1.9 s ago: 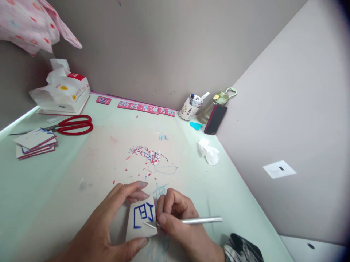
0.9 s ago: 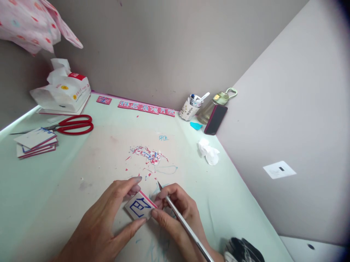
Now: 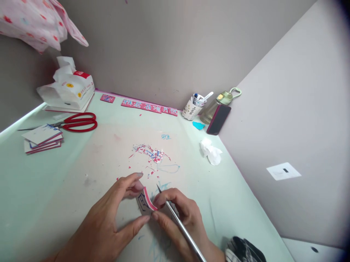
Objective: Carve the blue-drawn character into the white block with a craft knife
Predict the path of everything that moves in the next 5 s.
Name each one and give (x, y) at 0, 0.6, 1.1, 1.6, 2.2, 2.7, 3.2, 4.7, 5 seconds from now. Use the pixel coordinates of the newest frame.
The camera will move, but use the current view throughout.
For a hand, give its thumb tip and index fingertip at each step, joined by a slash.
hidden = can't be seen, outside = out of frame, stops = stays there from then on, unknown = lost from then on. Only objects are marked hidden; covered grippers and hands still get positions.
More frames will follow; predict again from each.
white carving block with blue character: (145, 202) (145, 204) (147, 204) (147, 203) (146, 203) (143, 211) (143, 207) (137, 203) (137, 203)
silver craft knife: (182, 227) (179, 230) (178, 230) (179, 226) (182, 224) (193, 214) (190, 211) (178, 203) (178, 203)
left hand: (138, 207)/(138, 179) (138, 204)/(141, 179) (135, 207)/(140, 213) (133, 206)/(140, 211) (130, 200)/(133, 205) (128, 186)/(123, 195) (138, 217)/(139, 183) (132, 207)/(140, 189) (131, 209)/(140, 190)
right hand: (154, 212)/(158, 210) (152, 221)/(154, 216) (149, 220)/(154, 216) (150, 219)/(157, 214) (150, 219)/(162, 210) (158, 205)/(168, 198) (157, 203)/(166, 196) (156, 196)/(165, 202) (157, 193)/(165, 201)

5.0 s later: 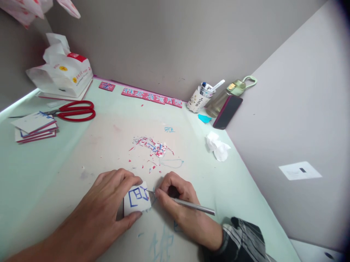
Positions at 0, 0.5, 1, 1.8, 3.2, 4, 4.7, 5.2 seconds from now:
white carving block with blue character: (137, 199) (137, 199) (137, 199) (137, 205) (148, 213) (147, 217) (144, 213) (147, 213)
silver craft knife: (182, 202) (181, 201) (182, 203) (182, 206) (185, 208) (182, 208) (175, 208) (198, 196)
left hand: (131, 204)/(140, 186) (133, 202)/(141, 185) (133, 202)/(141, 186) (129, 216)/(142, 185) (140, 227)/(145, 199) (141, 197)/(146, 208) (141, 194)/(140, 203) unknown
right hand: (159, 190)/(167, 199) (158, 193)/(167, 199) (158, 195)/(168, 201) (157, 194)/(166, 203) (158, 191)/(169, 207) (158, 194)/(168, 208) (154, 199)/(166, 207) (174, 182)/(171, 194)

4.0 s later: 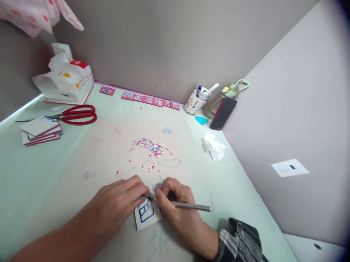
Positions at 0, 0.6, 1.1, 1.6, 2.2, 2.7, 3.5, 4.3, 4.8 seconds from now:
white carving block with blue character: (147, 213) (144, 211) (147, 209) (150, 208) (157, 212) (161, 215) (183, 181) (157, 206) (152, 192)
silver craft knife: (179, 204) (173, 204) (194, 192) (180, 199) (182, 193) (187, 193) (208, 176) (188, 206) (172, 192)
left hand: (141, 194)/(146, 205) (141, 192)/(140, 201) unknown
right hand: (157, 191)/(166, 204) (153, 196)/(164, 203) (171, 178)/(169, 191) (157, 206)/(158, 191) (161, 199)/(161, 189) (161, 200)/(165, 188) (185, 168)/(190, 167) (161, 196)/(167, 193) (158, 179)/(157, 176)

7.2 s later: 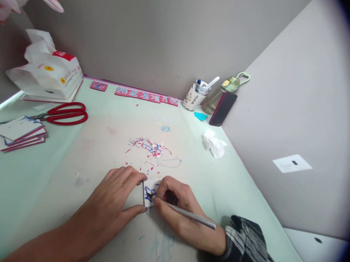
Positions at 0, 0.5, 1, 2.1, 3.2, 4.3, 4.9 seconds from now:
white carving block with blue character: (153, 193) (152, 193) (152, 193) (152, 193) (143, 191) (138, 194) (137, 195)
silver craft knife: (182, 211) (180, 211) (180, 214) (181, 212) (183, 212) (182, 218) (182, 229)
left hand: (141, 201)/(147, 182) (140, 200)/(147, 182) (142, 201)/(146, 184) (141, 200)/(145, 184) (130, 195)/(145, 175) (140, 206)/(143, 178) (137, 206)/(142, 180)
right hand: (160, 202)/(166, 205) (158, 201)/(163, 205) (159, 203)/(162, 208) (158, 205)/(164, 209) (160, 207)/(168, 211) (159, 203)/(165, 212) (158, 210)/(164, 218)

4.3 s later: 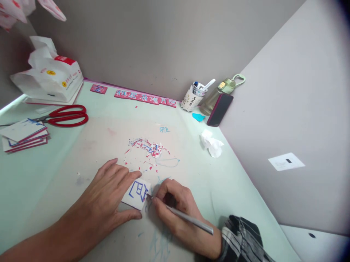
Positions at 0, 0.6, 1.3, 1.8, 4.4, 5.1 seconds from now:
white carving block with blue character: (137, 193) (137, 193) (141, 198) (141, 202) (125, 182) (134, 192)
silver craft knife: (179, 214) (179, 224) (180, 209) (180, 207) (153, 148) (174, 201)
left hand: (139, 205)/(142, 177) (136, 205)/(141, 179) (137, 190)/(144, 196) (139, 190)/(142, 202) (113, 187)/(125, 153) (112, 189)/(132, 159)
right hand: (157, 200)/(164, 208) (157, 207)/(162, 214) (157, 200)/(166, 206) (158, 199)/(166, 204) (139, 145)/(139, 140) (147, 198)/(154, 199)

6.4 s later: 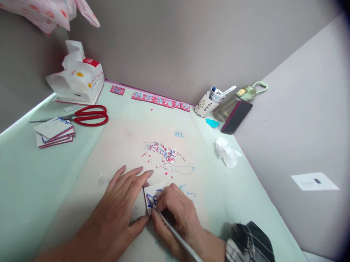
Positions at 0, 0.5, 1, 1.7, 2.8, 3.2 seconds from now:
silver craft knife: (176, 234) (174, 232) (174, 235) (177, 238) (184, 241) (186, 238)
right hand: (157, 208)/(159, 220) (158, 207)/(159, 221) (157, 210)/(160, 222) (158, 215)/(161, 224) (159, 213)/(162, 221) (159, 216)/(163, 223)

